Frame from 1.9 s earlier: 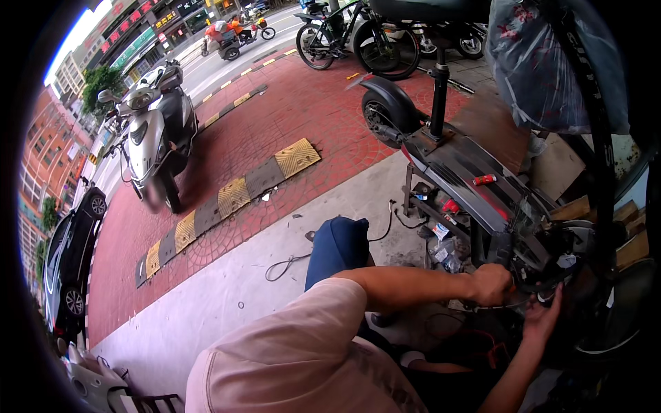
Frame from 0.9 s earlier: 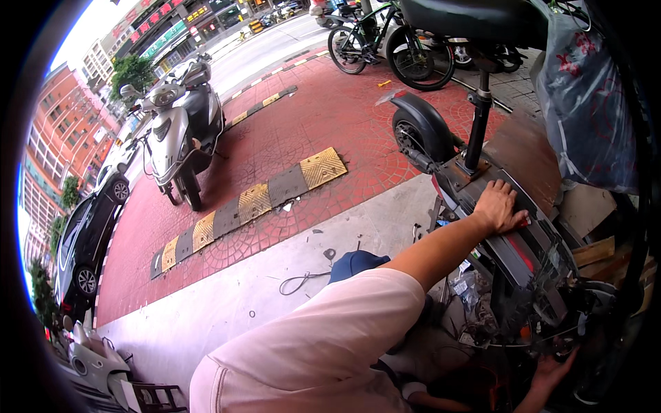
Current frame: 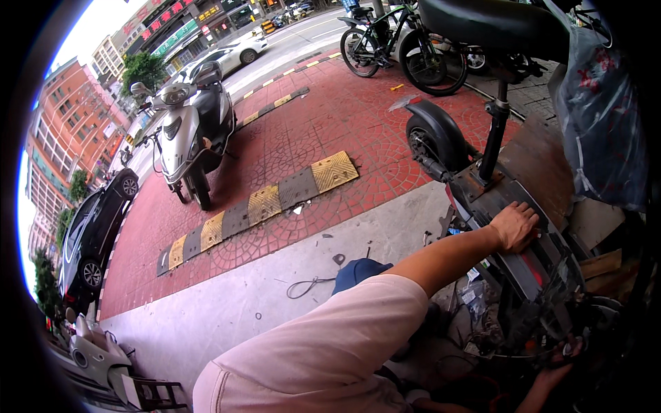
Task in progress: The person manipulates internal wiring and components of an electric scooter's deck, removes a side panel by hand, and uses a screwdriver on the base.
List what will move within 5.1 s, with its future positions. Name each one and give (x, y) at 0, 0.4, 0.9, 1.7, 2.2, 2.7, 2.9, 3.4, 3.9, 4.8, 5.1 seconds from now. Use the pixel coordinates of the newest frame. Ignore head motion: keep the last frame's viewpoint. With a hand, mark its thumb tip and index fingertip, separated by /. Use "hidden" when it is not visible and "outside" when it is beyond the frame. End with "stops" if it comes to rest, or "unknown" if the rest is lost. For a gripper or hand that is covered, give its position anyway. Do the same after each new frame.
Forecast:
black roll with pale core: (571, 348) (570, 339) (573, 334) stops
right hand: (580, 346)/(577, 337) (579, 342)/(573, 325) (581, 335)/(576, 322) (585, 335)/(577, 320) stops

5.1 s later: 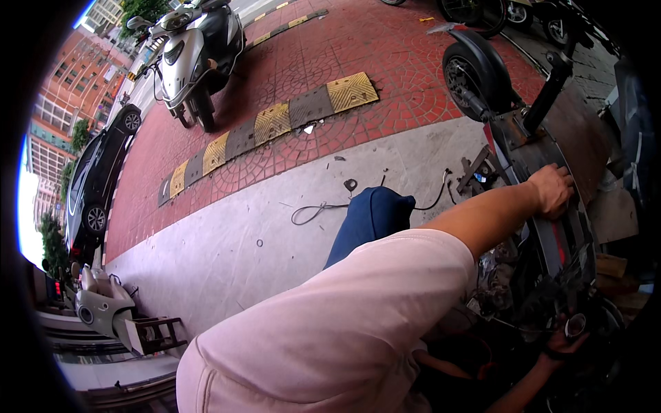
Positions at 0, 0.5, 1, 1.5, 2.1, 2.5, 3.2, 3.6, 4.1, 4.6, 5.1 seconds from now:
red lighter: hidden hidden (560, 333) outside hidden hidden hidden hidden hidden hidden hidden
black roll with pale core: (575, 325) (571, 332) (548, 394) outside hidden hidden hidden hidden hidden hidden hidden
black scooter wiring bundle: hidden hidden (518, 346) (518, 346) (518, 346) (518, 346) (518, 346) (518, 331) (506, 332) (503, 330) (506, 325)
left hand: (563, 207)/(564, 195) (564, 197)/(563, 182) (560, 330)/(562, 323) (562, 394)/(565, 387) (565, 217)/(565, 194) (570, 224)/(570, 201) (576, 245)/(570, 231) (561, 293)/(562, 279) (569, 289)/(561, 272) (570, 291)/(560, 270) (566, 251)/(561, 253)
right hand: (584, 333)/(579, 313) (581, 346)/(578, 327) (554, 398)/(549, 387) outside (457, 401)/(448, 407) (445, 407)/outside (551, 402)/(553, 393) (527, 324)/(523, 320) (507, 326)/(498, 319) (496, 330)/(492, 326) (507, 315)/(503, 315)

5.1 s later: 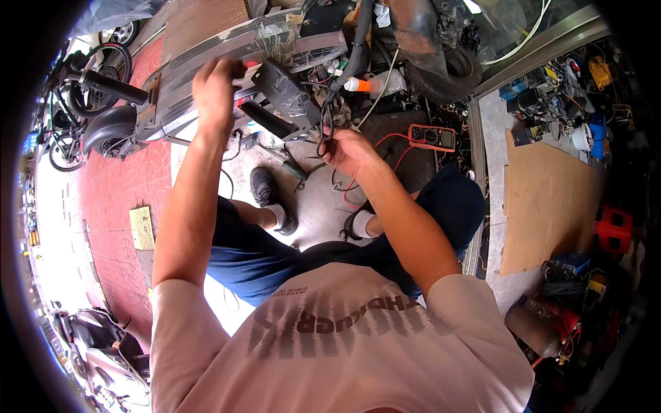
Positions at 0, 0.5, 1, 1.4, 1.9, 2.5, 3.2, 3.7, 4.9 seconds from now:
black scooter wiring bundle: (326, 129) (325, 122) (326, 121) (340, 116) (347, 124) (346, 120) (332, 119) (340, 118) (333, 121)
left hand: (237, 64)/(246, 67) (295, 114)/(298, 115) (259, 99)/(267, 94) (275, 110)/(284, 105) (306, 96)/(316, 93) (342, 111)/(346, 100) (327, 101)/(334, 100) (338, 105)/(343, 97) (341, 111)/(340, 103)
right hand: (323, 125)/(321, 130) (321, 124)/(320, 129) (324, 123)/(319, 126) (351, 111)/(332, 120) (359, 129)/(360, 128) (351, 118)/(351, 119) (344, 120)/(347, 97) (348, 119)/(350, 101) (343, 123)/(344, 103)

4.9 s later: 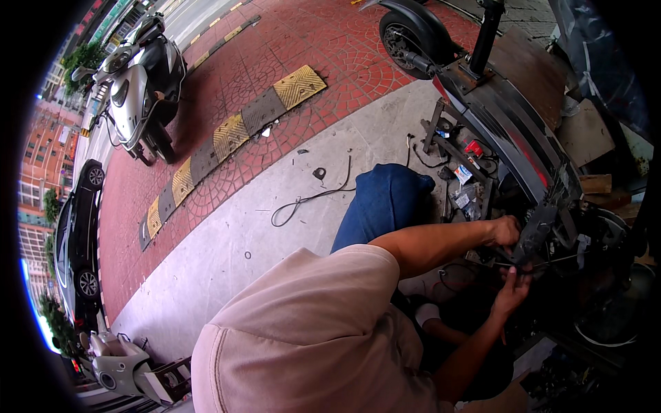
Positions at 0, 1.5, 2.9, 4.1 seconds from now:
right hand: (514, 270)/(526, 261) (521, 274)/(527, 269) (532, 275)/(525, 273) (533, 268)/(518, 276)

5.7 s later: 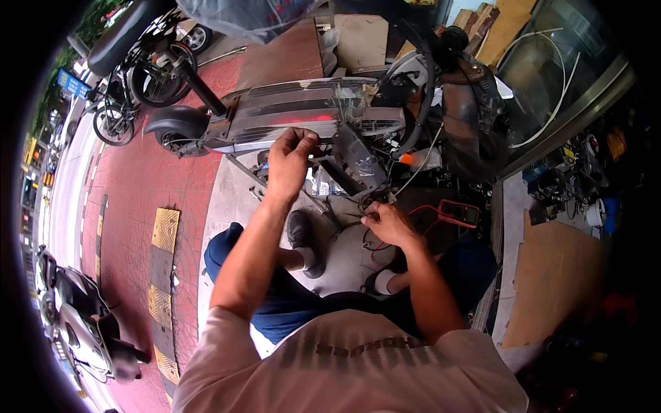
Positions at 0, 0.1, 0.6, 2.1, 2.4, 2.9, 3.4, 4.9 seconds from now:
left hand: (315, 133)/(318, 139) (322, 129)/(318, 129) (333, 103)/(324, 89) (326, 107)/(319, 94) (318, 108)/(315, 100) (185, 79)/(191, 83) (191, 85)/(208, 84) (222, 55)/(228, 78)
right hand: (365, 219)/(370, 213) (361, 220)/(367, 214) (376, 212)/(379, 205) outside/(403, 1) outside/(395, 0) (372, 8)/(412, 8) (359, 16)/(403, 12) outside

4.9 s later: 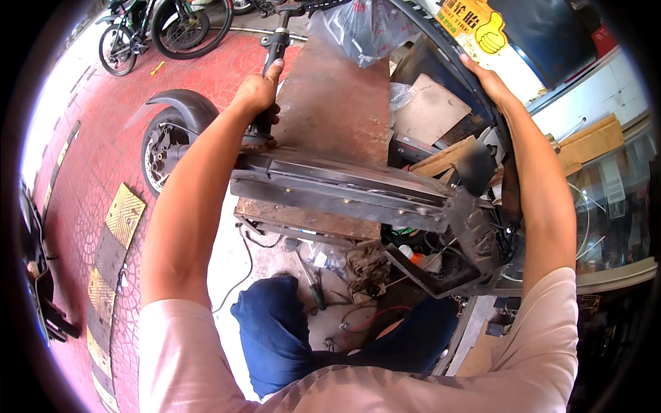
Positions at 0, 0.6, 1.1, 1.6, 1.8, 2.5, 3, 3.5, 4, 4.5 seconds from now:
black electric scooter with seat: (346, 188) (348, 174) (345, 169) (376, 167) (368, 170) (375, 168) (360, 157) (351, 161) (353, 157) (354, 167)
black scooter wiring bundle: (387, 314) (387, 314) (387, 314) (387, 314) (387, 314) (387, 314) (452, 179) stops
left hand: (284, 59)/(271, 93) (302, 63)/(284, 83) (296, 67)/(274, 85) (426, 114)/(406, 102) (459, 216)/(482, 173) (486, 186)/(460, 135) (489, 186)/(454, 136) (447, 189)/(459, 147) (452, 178)/(462, 147) (446, 183)/(461, 147)
right hand: (463, 54)/(464, 70) (449, 77)/(459, 96) (460, 94)/(475, 97) (483, 264)/(483, 255) (417, 272)/(439, 246) (451, 256)/(457, 254) (458, 194)/(448, 205) (458, 186)/(448, 185) (452, 193)/(459, 193) (453, 186)/(452, 191)

